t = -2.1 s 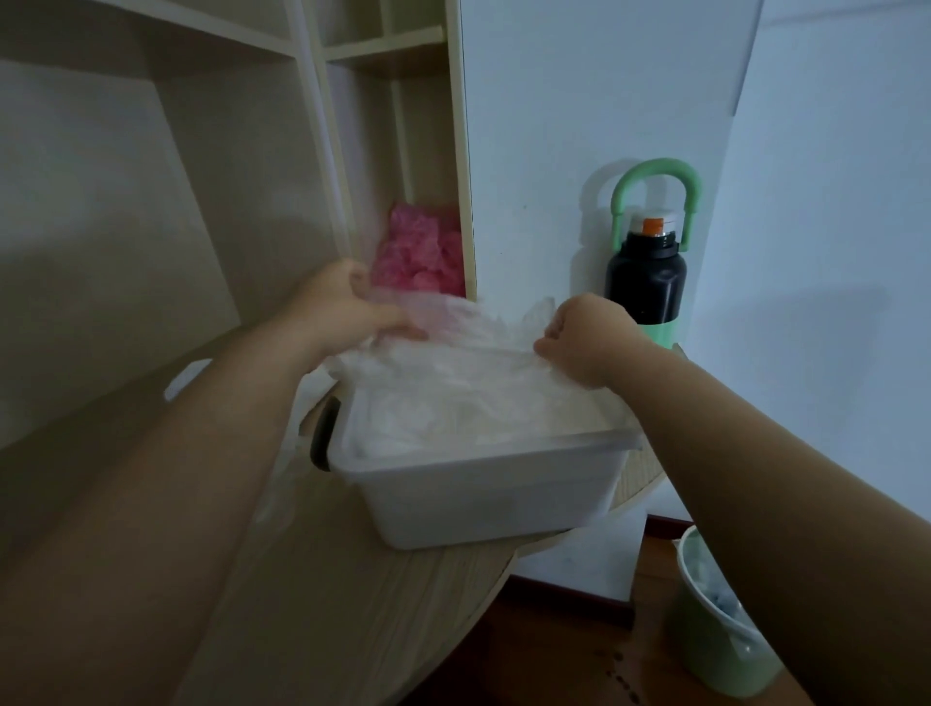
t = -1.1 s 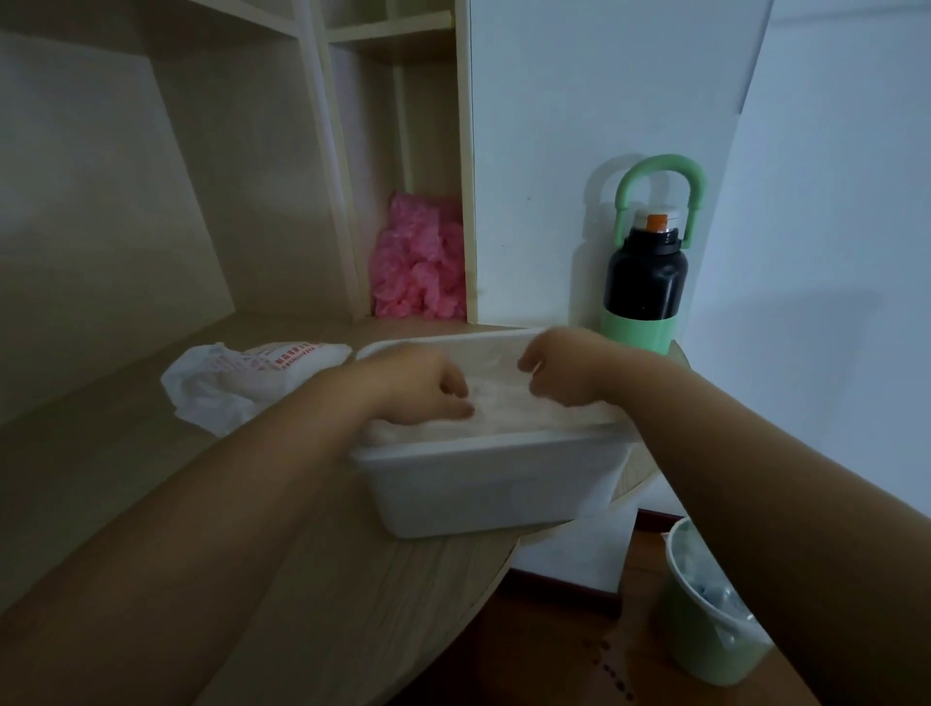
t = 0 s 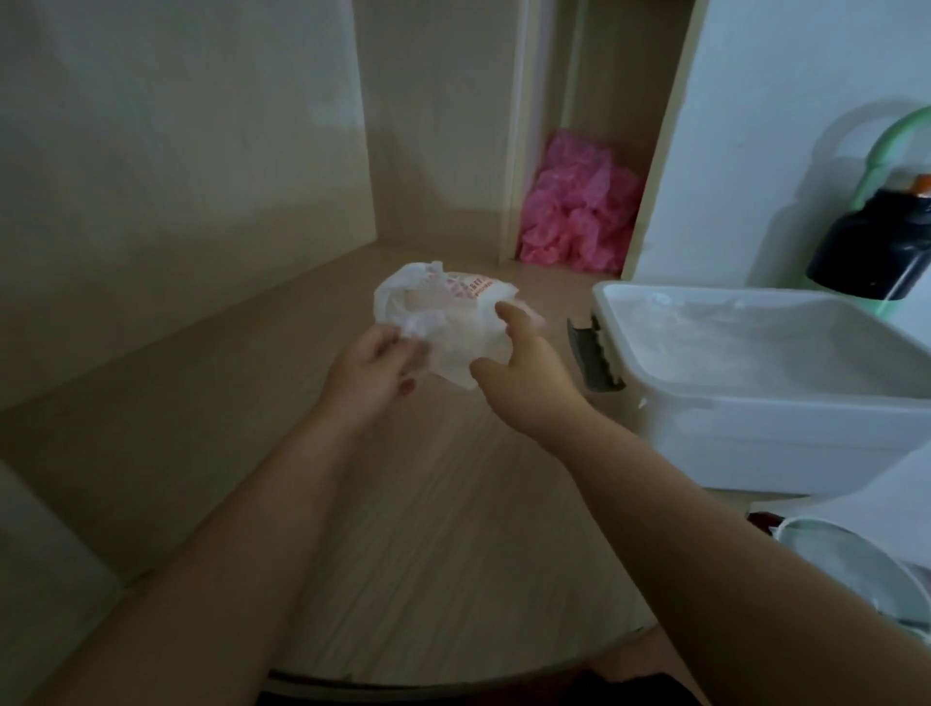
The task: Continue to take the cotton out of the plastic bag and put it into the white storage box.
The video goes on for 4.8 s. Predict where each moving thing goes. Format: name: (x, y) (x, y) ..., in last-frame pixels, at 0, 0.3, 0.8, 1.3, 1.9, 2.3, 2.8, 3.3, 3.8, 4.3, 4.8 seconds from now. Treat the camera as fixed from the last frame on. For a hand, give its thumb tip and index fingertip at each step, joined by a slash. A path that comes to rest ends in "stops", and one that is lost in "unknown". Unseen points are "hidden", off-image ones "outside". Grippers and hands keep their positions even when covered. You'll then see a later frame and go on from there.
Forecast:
clear plastic glove: (429, 342) (421, 297) (471, 316) (428, 331) (406, 323) (451, 333) (541, 346) (679, 301) (769, 344) (712, 372) hidden
left hand: (413, 334)/(424, 338) (383, 319)/(399, 308) (420, 397)/(447, 359) (445, 326)/(467, 338) (334, 295)/(357, 302) (424, 367)/(367, 306) (560, 260)/(584, 261) (543, 222)/(523, 212) (737, 366)/(725, 323) (671, 386)/(675, 374) (675, 307)/(661, 278)
right hand: (474, 352)/(491, 293) (452, 293)/(468, 302) (451, 332)/(436, 315) (433, 358)/(408, 326) (431, 282)/(488, 287) (475, 304)/(468, 301) (574, 302)/(556, 274) (781, 259)/(777, 257) (824, 282)/(847, 226) (760, 397)/(727, 378) (718, 287)/(701, 288)

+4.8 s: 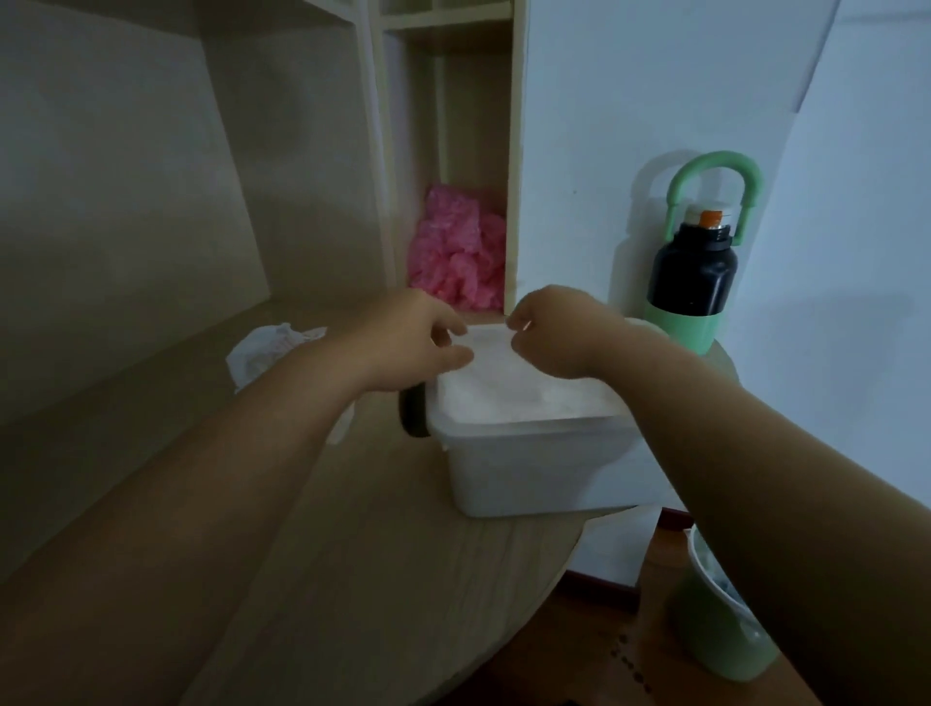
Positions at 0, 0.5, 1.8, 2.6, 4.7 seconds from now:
white plastic bag with red print: (274, 354) (274, 354) (291, 409) (285, 408) (272, 393)
left hand: (482, 351)/(478, 323) (225, 394)/(237, 377) (237, 410)/(250, 426) (254, 400)/(280, 389) (232, 410)/(231, 398)
right hand: (519, 328)/(517, 328) (286, 394)/(279, 372) (325, 414)/(309, 425) (305, 375)/(310, 395) (397, 384)/(403, 370)

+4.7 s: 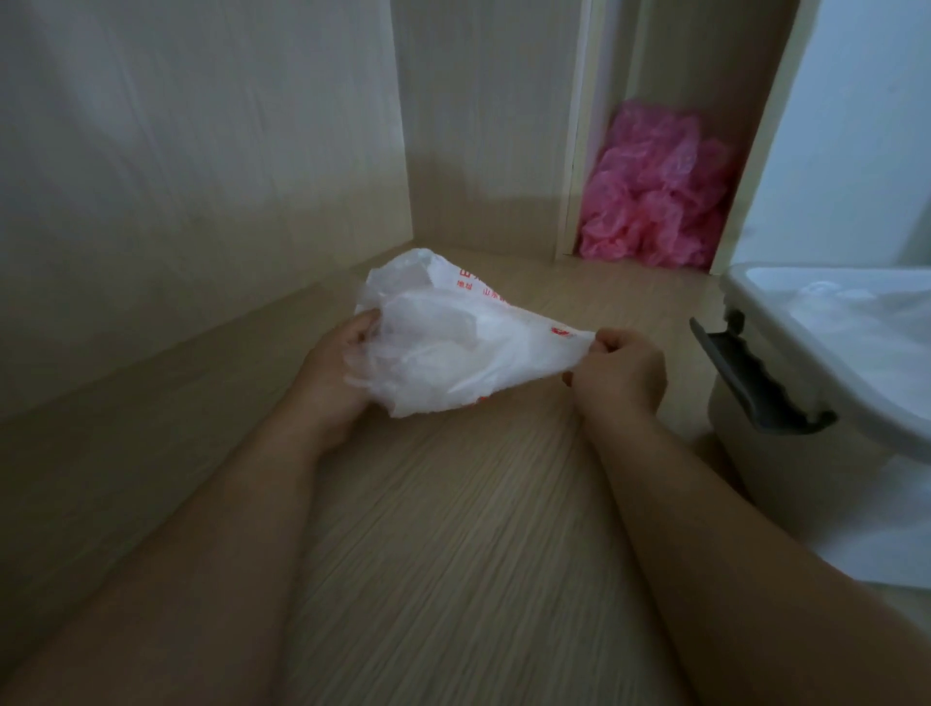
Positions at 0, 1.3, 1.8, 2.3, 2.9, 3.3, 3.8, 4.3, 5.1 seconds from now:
white plastic bag with red print: (458, 338) (459, 349) (465, 359) (461, 348) (435, 321) (387, 342) stops
clear plastic glove: hidden hidden hidden (476, 354) (497, 345) (542, 266) (619, 209) outside (914, 394)
left hand: (413, 354)/(421, 338) (419, 355)/(435, 354) (419, 359)/(436, 351) (451, 366)/(462, 323) (503, 419)/(492, 371) (583, 332)/(517, 300) (527, 99)/(517, 139) outside (848, 438)/(816, 433)
right hand: (605, 345)/(607, 328) (507, 361)/(494, 329) (537, 340)/(525, 345) (509, 339)/(506, 323) (522, 310)/(514, 345) (623, 167)/(596, 209) outside/(909, 97) outside outside

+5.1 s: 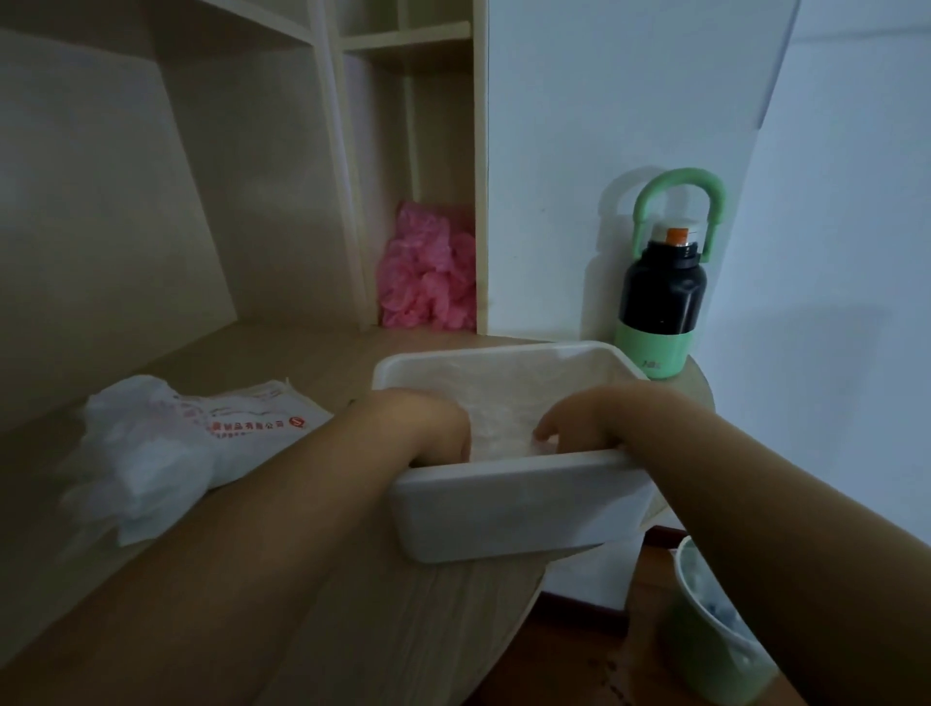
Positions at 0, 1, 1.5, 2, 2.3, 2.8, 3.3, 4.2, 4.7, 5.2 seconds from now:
white plastic bag with red print: (182, 444) (182, 444) (191, 429) (183, 443) (178, 450) (179, 448) (96, 457) stops
clear plastic glove: hidden hidden hidden (154, 477) (121, 474) (84, 468) (13, 430) (423, 397) (409, 425) hidden
left hand: (458, 467)/(462, 464) (103, 456)/(123, 440) (171, 480)/(155, 432) (159, 507)/(136, 457) (143, 506)/(142, 504) (7, 456)/(18, 460) outside (373, 398)/(384, 363) (366, 464)/(396, 449) (155, 346)/(163, 300)
right hand: (548, 455)/(540, 440) (61, 447)/(45, 408) (175, 475)/(219, 410) (197, 490)/(208, 451) (197, 492)/(212, 446) (167, 515)/(190, 459) outside/(104, 206) (498, 384)/(502, 367) (432, 463)/(440, 432) (222, 348)/(227, 311)

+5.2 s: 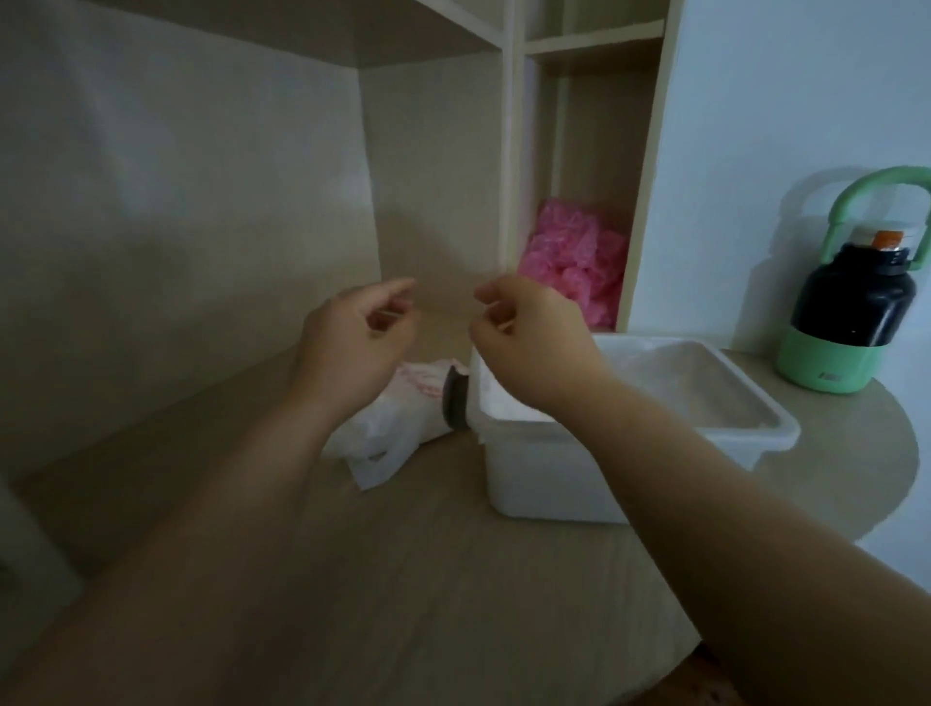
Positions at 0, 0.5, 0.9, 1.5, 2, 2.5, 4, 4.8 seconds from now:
white plastic bag with red print: (396, 419) (367, 386) (363, 386) (370, 395) (391, 399) (391, 399) (361, 377) (368, 378)
clear plastic glove: hidden hidden (356, 393) (319, 362) (431, 289) (620, 380) hidden hidden
left hand: (420, 307)/(423, 270) (385, 432)/(378, 384) (366, 412)/(371, 412) (271, 348)/(272, 347) (414, 283)/(399, 265) (597, 406)/(565, 398) (378, 427)/(378, 390) (365, 425)/(368, 420)
right hand: (484, 313)/(477, 283) (380, 434)/(401, 379) (382, 430)/(399, 389) (355, 410)/(387, 367) (464, 280)/(468, 270) (677, 368)/(683, 360) (386, 418)/(400, 374) (386, 418)/(392, 392)

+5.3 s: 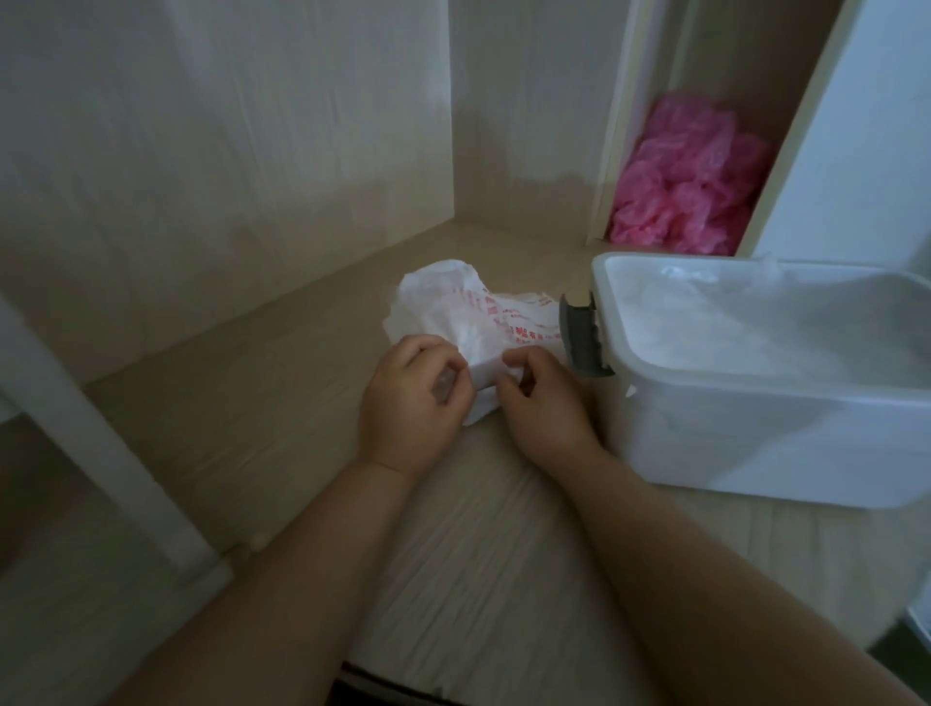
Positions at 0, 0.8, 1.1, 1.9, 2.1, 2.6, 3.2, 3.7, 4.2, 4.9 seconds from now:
white plastic bag with red print: (468, 320) (485, 368) (480, 387) (472, 326) (472, 326) (472, 326) (472, 326) (472, 326) (472, 326) (458, 346)
clear plastic glove: (458, 342) (466, 369) (417, 295) (792, 273) (820, 331) (825, 255) (799, 310) (744, 349) hidden hidden
left hand: (460, 368)/(460, 370) (427, 361)/(432, 345) (330, 216)/(336, 214) (798, 261)/(736, 189) (782, 365)/(747, 321) (859, 162)/(870, 166) (841, 193)/(827, 178) (714, 403)/(696, 401) (624, 199)/(624, 175) (467, 377)/(468, 391)
right hand: (498, 366)/(497, 352) (509, 414)/(508, 372) (460, 382)/(482, 309) (862, 262)/(882, 269) (928, 326)/outside (879, 174)/(883, 146) (912, 286)/outside (806, 398)/(790, 390) (719, 209)/(684, 190) (501, 401)/(479, 345)

